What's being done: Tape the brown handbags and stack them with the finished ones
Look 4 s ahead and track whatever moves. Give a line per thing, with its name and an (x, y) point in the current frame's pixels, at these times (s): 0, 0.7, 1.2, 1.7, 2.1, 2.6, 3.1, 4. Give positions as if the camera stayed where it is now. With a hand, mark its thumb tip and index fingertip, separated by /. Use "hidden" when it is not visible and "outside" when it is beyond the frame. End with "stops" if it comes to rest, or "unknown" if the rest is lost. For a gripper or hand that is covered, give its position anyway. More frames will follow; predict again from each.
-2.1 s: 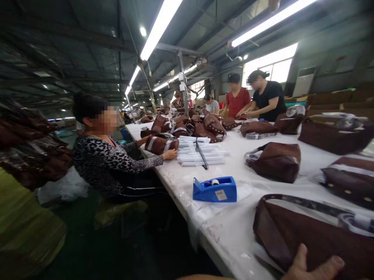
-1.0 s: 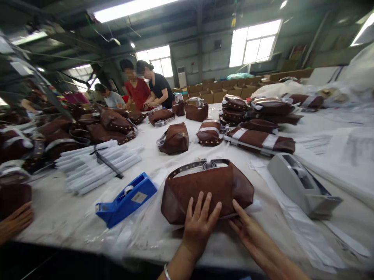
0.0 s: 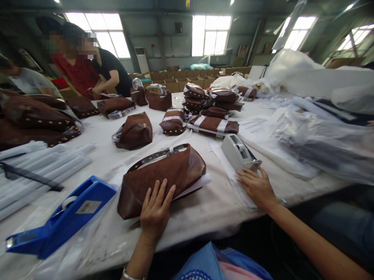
brown leather handbag: (162, 181) (158, 172) (152, 162) (165, 174) (124, 146) (163, 170) (178, 185) (176, 183)
white paper strip: (238, 183) (219, 202) (200, 199) (211, 227) (211, 227) (211, 227) (211, 227) hidden
left hand: (161, 200)/(175, 186) (155, 191)/(161, 175) (148, 182)/(145, 165) (164, 191)/(174, 179) (118, 164)/(96, 154) (148, 186)/(149, 178) (183, 205)/(183, 202) (192, 205)/(190, 185)
right hand: (240, 178)/(236, 177) (211, 181)/(212, 170) (179, 185)/(178, 172) unknown

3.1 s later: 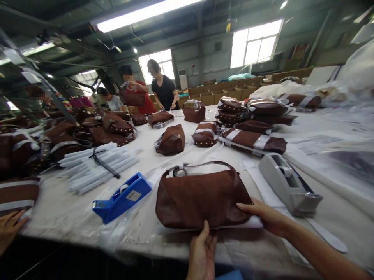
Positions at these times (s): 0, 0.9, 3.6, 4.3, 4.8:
brown handbag with two white bands: (18, 196) (18, 196) (53, 174) (124, 150) (204, 110)
left hand: (206, 222)/(206, 218) (215, 223)/(215, 202) unknown
right hand: (238, 204)/(228, 194) (228, 231)/(213, 217) (81, 168)/(82, 171) (128, 139)/(136, 138) (219, 93)/(215, 97)

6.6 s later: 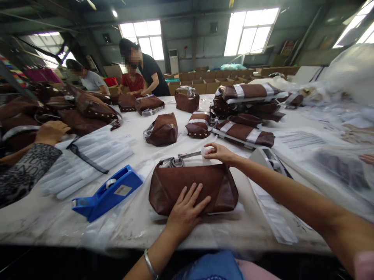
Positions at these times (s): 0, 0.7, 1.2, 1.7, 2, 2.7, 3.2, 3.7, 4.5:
white paper strip: (207, 152) (212, 158) (214, 181) (214, 179) (213, 178) (215, 185) (215, 183) (215, 182) (217, 185)
left hand: (202, 217)/(210, 198) (203, 216)/(211, 198) (204, 209)/(210, 195) (206, 210)/(214, 195) (209, 211)/(220, 200) (208, 211)/(222, 203) (207, 211)/(221, 202) (210, 212)/(222, 202) (211, 212)/(218, 204)
right hand: (203, 159)/(203, 150) (209, 166)/(206, 162) (223, 193)/(210, 189) (224, 203)/(213, 196) (223, 207)/(216, 201) (234, 238)/(223, 232) (239, 243)/(227, 238) (237, 227)/(227, 223) (226, 198)/(220, 195)

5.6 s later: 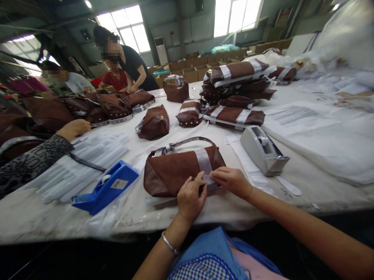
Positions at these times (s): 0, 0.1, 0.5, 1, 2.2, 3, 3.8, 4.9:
piece of clear tape: hidden hidden hidden hidden (283, 174) (236, 183) (207, 173) hidden
left hand: (203, 186)/(204, 173) (203, 185)/(202, 171) (203, 184)/(204, 174) (205, 187)/(209, 179) (202, 188)/(209, 179) (203, 187)/(209, 179) (205, 186)/(208, 181) (167, 198)/(176, 186)
right hand: (213, 177)/(208, 175) (211, 176)/(209, 175) (208, 175)/(211, 172) (212, 172)/(214, 169) (289, 170)/(283, 172) (243, 187)/(241, 189) (206, 166)/(210, 157) (215, 192)/(207, 185)

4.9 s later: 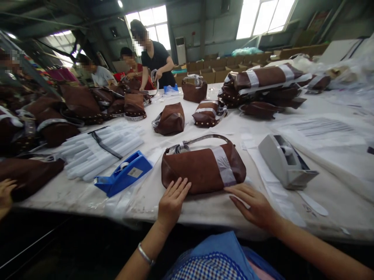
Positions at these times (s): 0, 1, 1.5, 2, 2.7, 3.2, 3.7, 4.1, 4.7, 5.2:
brown leather handbag: (203, 169) (195, 156) (193, 155) (192, 154) (178, 141) (209, 159) (211, 168) stops
white paper strip: (224, 166) (211, 145) (210, 142) (208, 140) (183, 123) (230, 153) (236, 168) (233, 165) (234, 167) (233, 165)
white paper strip: hidden (275, 183) (271, 177) (269, 180) (213, 195) (212, 210) (212, 210) (177, 150) (175, 150) (220, 208)
left hand: (180, 192)/(190, 182) (177, 184)/(180, 172) (176, 182)/(179, 169) (174, 181)/(177, 167) (165, 170)/(156, 158) (190, 183)/(199, 175) (199, 190)/(206, 184) stops
right hand: (230, 194)/(222, 186) (233, 189)/(227, 181) (278, 188)/(268, 186) (262, 188)/(255, 185) (201, 191)/(201, 170) (211, 196)/(202, 188) (201, 148)/(194, 153) (191, 151)/(182, 158) (184, 150)/(183, 155) (182, 134)/(177, 122)

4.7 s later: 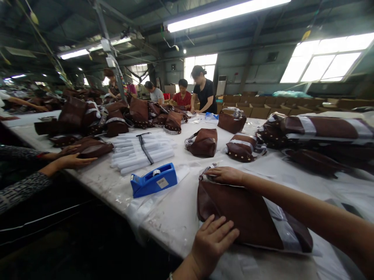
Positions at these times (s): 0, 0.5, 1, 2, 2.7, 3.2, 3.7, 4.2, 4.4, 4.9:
white paper strip: (283, 226) (282, 221) (282, 229) (280, 214) (285, 220) (286, 217) (285, 223) stops
white paper strip: (210, 176) (256, 275) (208, 204) (223, 201) (227, 203) (230, 204) (226, 206) stops
left hand: (229, 236)/(238, 232) (228, 236)/(239, 232) (228, 236)/(238, 232) (221, 232)/(232, 228) (221, 232)/(235, 225) (225, 231)/(238, 221) (219, 238)/(234, 229) (219, 237)/(233, 231) (220, 234)/(231, 228) (221, 241)/(229, 235)
right hand: (216, 179)/(212, 183) (225, 163)/(221, 150) (218, 207)/(206, 190) (235, 217)/(226, 215) outside/(260, 277) outside outside outside outside (246, 242)/(234, 235)

